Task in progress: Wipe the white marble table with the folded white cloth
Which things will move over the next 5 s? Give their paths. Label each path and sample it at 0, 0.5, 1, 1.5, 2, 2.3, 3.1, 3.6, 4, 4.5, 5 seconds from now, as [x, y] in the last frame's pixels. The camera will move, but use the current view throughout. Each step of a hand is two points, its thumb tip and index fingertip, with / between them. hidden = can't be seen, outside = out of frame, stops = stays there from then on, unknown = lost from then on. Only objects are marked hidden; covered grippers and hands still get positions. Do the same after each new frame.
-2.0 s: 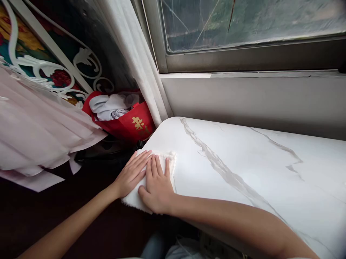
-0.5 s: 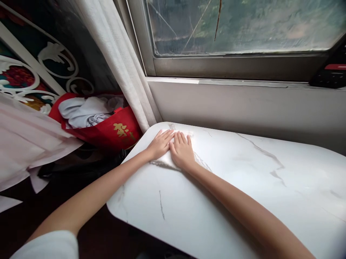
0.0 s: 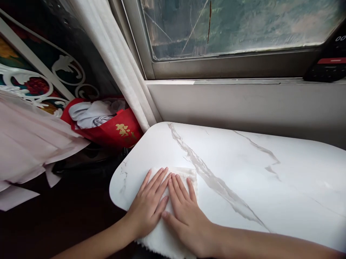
folded white cloth: [165, 212] [187, 148] [197, 135] [202, 163] [227, 238] [230, 191] [232, 140] [259, 192] outside [268, 180] [260, 143]
left hand: [165, 197]/[174, 175] [185, 141]/[189, 133] [195, 128]/[199, 123] [202, 154]/[206, 143] [228, 227]/[238, 200] [231, 179]/[233, 163] [234, 134]/[234, 127] [261, 180]/[261, 163] outside/[305, 223] [271, 171]/[268, 155] [264, 137]/[262, 130]
right hand: [161, 212]/[164, 180] [187, 141]/[188, 132] [197, 129]/[200, 123] [203, 157]/[206, 144] [226, 238]/[230, 203] [232, 177]/[229, 160] [237, 133]/[234, 126] [263, 182]/[257, 162] outside/[306, 229] [272, 168]/[264, 153] [267, 136]/[263, 129]

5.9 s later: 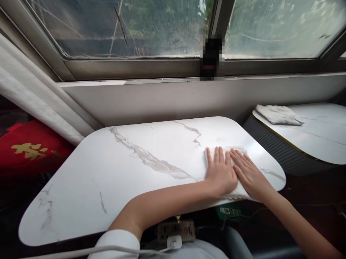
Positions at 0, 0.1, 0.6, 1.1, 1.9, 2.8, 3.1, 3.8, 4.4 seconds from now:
folded white cloth: [231, 173] [238, 178] [223, 148] [220, 124] [254, 161] [226, 147] [214, 127] [213, 131] [210, 182]
left hand: [237, 167]/[229, 152] [243, 171]/[236, 155] [226, 141]/[222, 132] [221, 119]/[217, 115] [259, 157]/[252, 145] [228, 139]/[226, 131] [216, 122]/[214, 117] [214, 125]/[211, 120] [216, 179]/[213, 160]
right hand: [235, 167]/[227, 151] [242, 170]/[235, 155] [227, 140]/[221, 133] [223, 119]/[218, 115] [260, 157]/[252, 145] [228, 138]/[224, 131] [218, 121]/[214, 117] [216, 125]/[211, 120] [213, 177]/[211, 158]

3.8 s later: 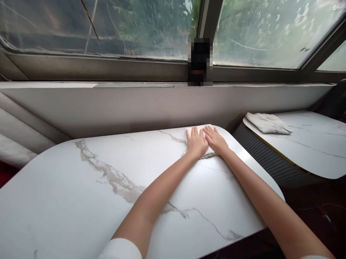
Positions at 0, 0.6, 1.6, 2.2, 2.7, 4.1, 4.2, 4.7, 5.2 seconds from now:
folded white cloth: [204, 142] [200, 218] [168, 140] [166, 143] [147, 196] [114, 165] [104, 180] outside [67, 163]
left hand: [205, 136]/[201, 129] [208, 214]/[204, 185] [165, 135]/[165, 129] [163, 138]/[163, 131] [144, 186]/[151, 169] [111, 156]/[115, 146] [101, 172]/[107, 158] [23, 237]/[49, 204] [58, 154]/[73, 145]
right hand: [206, 135]/[202, 129] [204, 209]/[201, 183] [193, 80]/[198, 67] [168, 132]/[163, 125] [149, 191]/[149, 167] [113, 157]/[115, 146] [102, 175]/[104, 158] outside/[22, 222] [61, 157]/[73, 143]

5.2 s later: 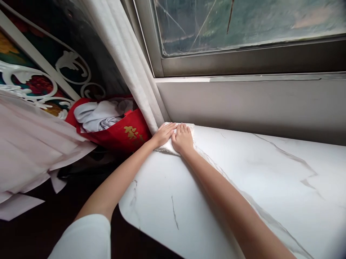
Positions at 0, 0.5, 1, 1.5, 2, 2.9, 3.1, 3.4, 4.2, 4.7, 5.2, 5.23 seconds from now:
folded white cloth: [174, 139] [170, 137] [147, 190] [165, 149] [181, 133] [203, 231] [203, 183] [214, 141] [241, 189] [279, 246] [265, 149] [265, 149]
left hand: [172, 130]/[177, 126] [169, 130]/[174, 126] [143, 182]/[152, 165] [162, 142]/[167, 135] [180, 127]/[184, 123] [199, 213]/[209, 191] [200, 172]/[205, 157] [213, 135]/[216, 129] [241, 177]/[240, 161] [281, 227]/[276, 197] [266, 142]/[264, 134] [266, 142]/[264, 133]
right hand: [174, 133]/[179, 124] [170, 134]/[175, 124] [142, 189]/[150, 165] [164, 143]/[168, 133] [182, 129]/[186, 121] [205, 224]/[201, 189] [204, 177]/[203, 157] [216, 138]/[217, 128] [246, 185]/[241, 163] [284, 235]/[272, 198] [273, 145]/[264, 134] [274, 144]/[264, 134]

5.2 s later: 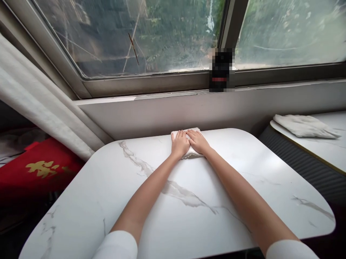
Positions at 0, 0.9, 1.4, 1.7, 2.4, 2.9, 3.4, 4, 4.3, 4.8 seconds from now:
folded white cloth: [188, 143] [222, 196] [224, 176] [210, 141] [224, 154] [291, 220] [258, 162] [240, 138] [256, 153] [287, 208]
left hand: [186, 138]/[186, 132] [223, 186]/[216, 167] [223, 168]/[219, 155] [210, 136]/[207, 130] [223, 148]/[219, 139] [299, 213]/[279, 185] [261, 155]/[251, 144] [243, 134]/[235, 127] [258, 147]/[249, 138] [296, 205]/[280, 180]
right hand: [190, 139]/[186, 133] [224, 191]/[216, 170] [225, 169]/[217, 155] [213, 137]/[208, 131] [227, 149]/[220, 140] [297, 213]/[282, 188] [265, 156]/[251, 146] [245, 134]/[236, 128] [261, 148]/[250, 139] [295, 209]/[287, 184]

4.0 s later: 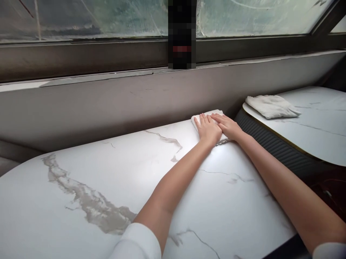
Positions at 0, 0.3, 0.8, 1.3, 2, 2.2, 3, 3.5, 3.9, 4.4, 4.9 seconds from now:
folded white cloth: [213, 127] [228, 144] [258, 215] [201, 151] [188, 142] [191, 175] [148, 209] [135, 146] [134, 155] outside [74, 223]
left hand: [215, 123]/[207, 115] [231, 139]/[221, 128] [268, 211]/[252, 179] [197, 140]/[198, 132] [188, 135]/[188, 126] [191, 166]/[189, 150] [144, 193]/[147, 170] [130, 139]/[132, 129] [129, 149]/[131, 137] outside/[103, 236] [69, 200]/[83, 179]
right hand: [218, 123]/[209, 116] [234, 139]/[222, 129] [267, 214]/[260, 189] [202, 145]/[196, 132] [189, 137]/[187, 126] [191, 171]/[188, 152] [146, 195]/[143, 174] [133, 139]/[134, 128] [131, 150]/[133, 136] outside [59, 219]/[75, 183]

